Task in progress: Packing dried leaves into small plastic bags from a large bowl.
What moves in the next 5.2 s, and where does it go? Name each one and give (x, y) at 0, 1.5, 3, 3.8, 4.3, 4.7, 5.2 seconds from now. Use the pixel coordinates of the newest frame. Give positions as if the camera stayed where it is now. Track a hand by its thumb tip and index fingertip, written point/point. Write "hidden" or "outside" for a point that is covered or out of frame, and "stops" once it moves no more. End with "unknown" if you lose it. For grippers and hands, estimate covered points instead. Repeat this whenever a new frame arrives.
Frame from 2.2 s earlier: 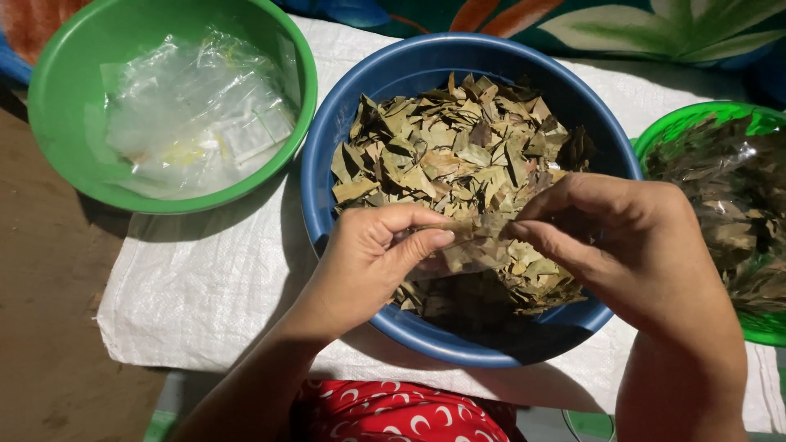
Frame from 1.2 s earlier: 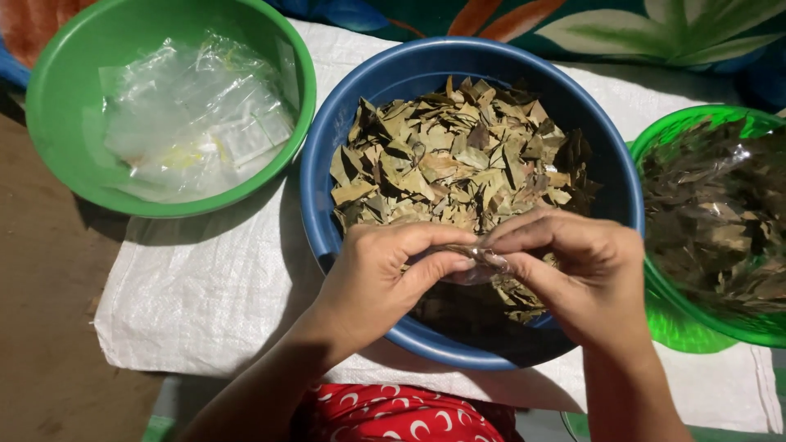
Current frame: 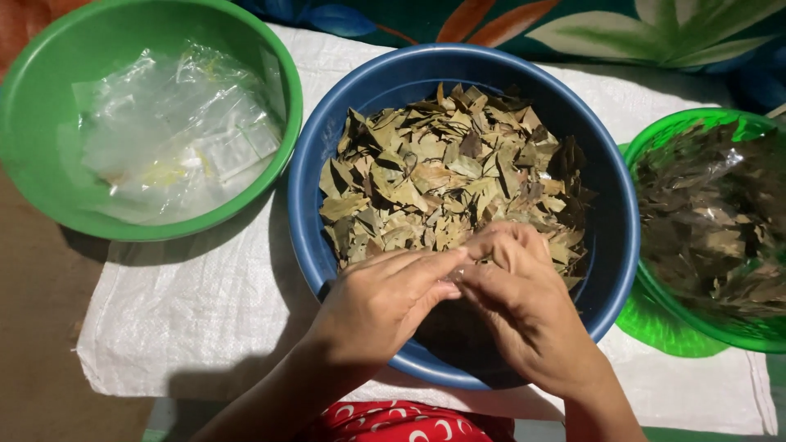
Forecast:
small clear plastic bag of dried leaves: (459, 273) (737, 310) hidden hidden hidden hidden hidden
small clear plastic bag: hidden hidden hidden (202, 115) (198, 94) (391, 187) (462, 238)
small bunch of dried leaf pieces: hidden hidden hidden (498, 262) (512, 253) (514, 258) (531, 260)
left hand: (454, 298)/(464, 252) (437, 294)/(428, 267) (368, 262)/(369, 236) (188, 117)/(194, 119) (185, 83)/(164, 85) (366, 212)/(378, 201) (422, 243)/(437, 251)
right hand: (468, 293)/(447, 283) (777, 322)/(777, 320) (451, 316)/(418, 253) (499, 275)/(494, 241) (510, 273)/(503, 233) (520, 259)/(520, 257) (534, 270)/(550, 265)

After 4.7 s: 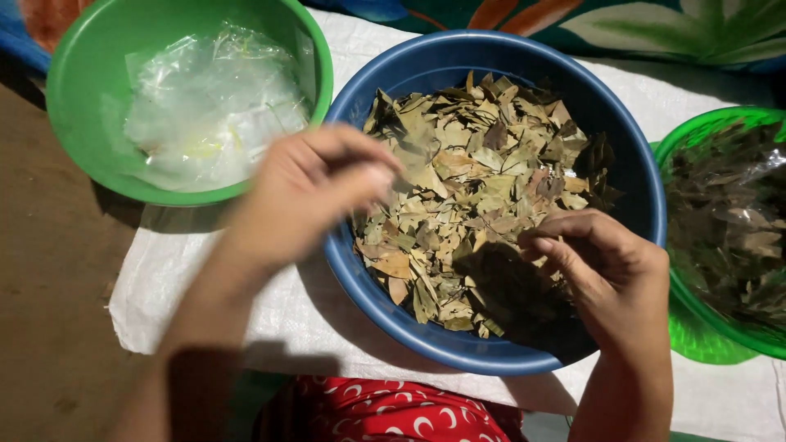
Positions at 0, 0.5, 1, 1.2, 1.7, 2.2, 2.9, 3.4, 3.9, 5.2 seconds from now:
small clear plastic bag: (411, 160) (479, 215) (466, 246) (470, 243) (476, 245) (480, 258) (479, 249) (473, 253) (471, 253) (487, 251)
small bunch of dried leaf pieces: (531, 242) (548, 239) (484, 246) (548, 222) (536, 222) (532, 222) (506, 234) (494, 249) (485, 247) (509, 244)
left hand: (385, 183)/(398, 172) (439, 218)/(453, 228) (468, 254)/(484, 220) (462, 240)/(466, 231) (462, 248)/(473, 248) (469, 257)/(472, 249) (471, 251)/(465, 231) (465, 246)/(466, 231) (470, 247)/(475, 224) (469, 257)/(469, 250)
right hand: (536, 243)/(536, 241) (550, 249)/(567, 244) (496, 258)/(499, 260) (554, 233)/(572, 201) (546, 228)/(565, 220) (544, 223)/(568, 228) (517, 241)/(542, 242) (493, 272)/(490, 267) (503, 259)/(499, 250) (536, 268)/(516, 232)

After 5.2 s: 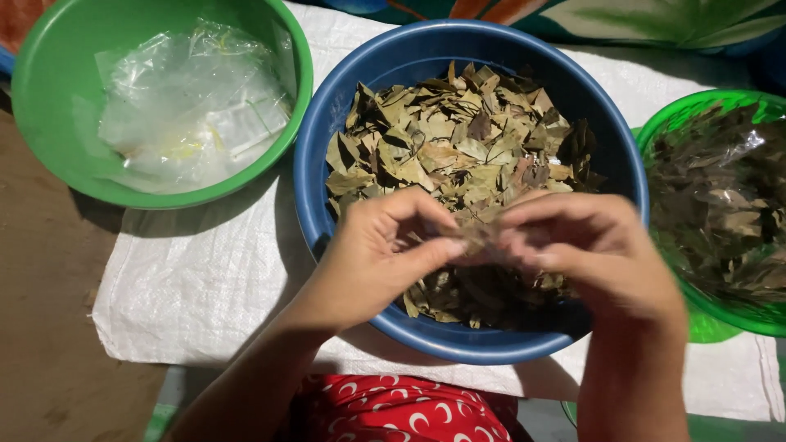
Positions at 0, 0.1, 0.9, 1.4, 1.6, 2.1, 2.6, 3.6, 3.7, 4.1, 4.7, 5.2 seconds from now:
small clear plastic bag: (476, 243) (472, 225) (478, 226) (478, 227) (476, 227) (468, 223) (461, 214) (468, 234) (469, 235) (460, 236) (475, 223) (474, 216)
small bunch of dried leaf pieces: (497, 236) (509, 225) (518, 219) (520, 223) (526, 225) (523, 223) (507, 214) (484, 224) (482, 225) (465, 229) hidden hidden
left hand: (458, 250)/(458, 243) (449, 242)/(443, 235) (444, 221)/(444, 194) (442, 217)/(436, 200) (439, 210)/(435, 201) (436, 210)/(426, 195) (424, 197)/(418, 185) (464, 251)/(459, 213) (467, 258)/(463, 208) (465, 243)/(457, 184) (452, 229)/(450, 212) (442, 206)/(438, 197)
right hand: (525, 258)/(504, 223) (527, 251)/(513, 223) (538, 236)/(537, 211) (534, 230)/(534, 220) (543, 233)/(550, 222) (535, 225)/(550, 226) (516, 213)/(532, 213) (500, 220)/(523, 195) (503, 223)/(528, 196) (489, 230)/(492, 228) (522, 261)/(524, 266) (543, 202)/(538, 183)

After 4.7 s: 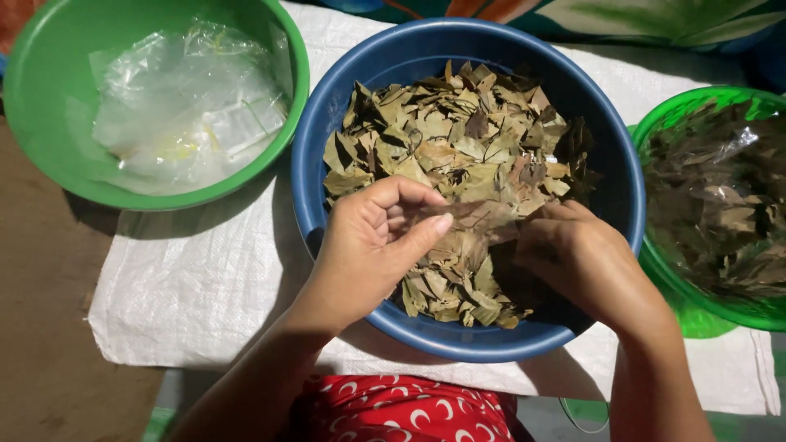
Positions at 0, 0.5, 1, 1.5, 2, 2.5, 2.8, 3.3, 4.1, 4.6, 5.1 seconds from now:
small clear plastic bag: (473, 221) (472, 214) (468, 218) (462, 204) (464, 204) (469, 221) (470, 233) (474, 234) (468, 246) (469, 233) (454, 215)
dried leaf piece: hidden (533, 194) (505, 211) (533, 182) (514, 193) (487, 212) (478, 227) hidden hidden hidden hidden
left hand: (450, 228)/(448, 210) (439, 204)/(436, 195) (444, 206)/(437, 205) (425, 188)/(429, 200) (424, 191)/(425, 209) (460, 233)/(454, 218) (468, 243)/(461, 219) (468, 255)/(437, 144) (471, 265)/(470, 234) (461, 222)/(449, 216) (425, 212)/(420, 202)
right hand: (520, 259)/(522, 264) (540, 200)/(535, 181) (503, 204)/(511, 188) (552, 185)/(568, 177) (527, 204)/(547, 199) (499, 239)/(511, 229) (481, 257)/(482, 242) (501, 240)/(483, 218) (468, 247)/(487, 250) (498, 244)/(480, 219) (520, 194)/(496, 200)

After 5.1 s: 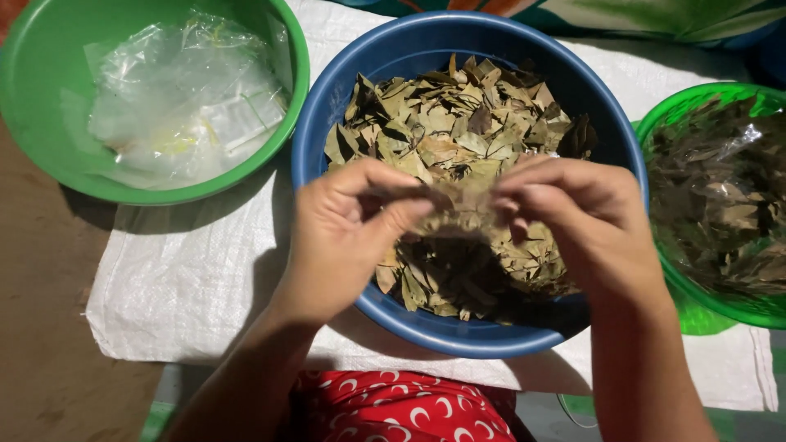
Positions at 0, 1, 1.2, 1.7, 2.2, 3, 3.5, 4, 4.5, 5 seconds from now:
small clear plastic bag: (457, 211) (456, 203) (453, 207) (459, 223) (455, 235) (448, 243) (445, 217) (434, 207) (434, 204) (441, 208)
left hand: (428, 208)/(422, 198) (429, 209)/(432, 186) (433, 208)/(430, 197) (448, 235)/(453, 203) (449, 241)/(461, 200) (460, 246)/(455, 241) (441, 227)/(445, 211) (430, 212)/(429, 194) (433, 214)/(437, 192) (438, 214)/(443, 190)
right hand: (524, 190)/(499, 196) (504, 204)/(520, 196) (495, 209)/(511, 201) (487, 216)/(508, 207) (479, 233)/(487, 228) (451, 253)/(460, 244) (490, 198)/(487, 209) (437, 285)/(401, 246) (490, 201)/(495, 196) (500, 206)/(518, 197)

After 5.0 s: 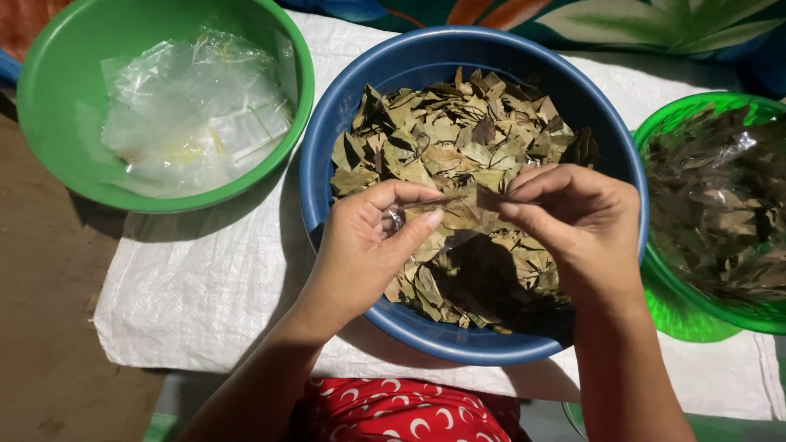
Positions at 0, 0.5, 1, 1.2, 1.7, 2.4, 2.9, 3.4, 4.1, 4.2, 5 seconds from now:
small clear plastic bag: (442, 214) (440, 214) (453, 237) (465, 233) (455, 247) (448, 213) (443, 215) (454, 214) (458, 238) (458, 238) (455, 210)
dried leaf piece: (490, 200) (478, 218) (453, 232) (458, 225) hidden hidden hidden hidden hidden hidden hidden
dried leaf piece: hidden hidden hidden hidden hidden hidden (474, 266) (506, 208) (485, 226) (484, 224) (508, 185)
left hand: (439, 219)/(444, 196) (440, 217)/(444, 198) (464, 262)/(454, 180) (460, 255)/(455, 221) (454, 253)/(452, 239) (443, 232)/(434, 208) (445, 230)/(436, 207) (445, 228)/(436, 204) (458, 250)/(461, 235) (462, 253)/(462, 237) (446, 223)/(460, 223)
right hand: (500, 211)/(517, 202) (496, 219)/(506, 210) (472, 248)/(469, 175) (475, 236)/(473, 228) (475, 250)/(465, 248) (502, 214)/(500, 219) (478, 255)/(469, 241) (515, 214)/(519, 208) (482, 223)/(476, 210) (483, 220)/(484, 203) (530, 188)/(530, 179)

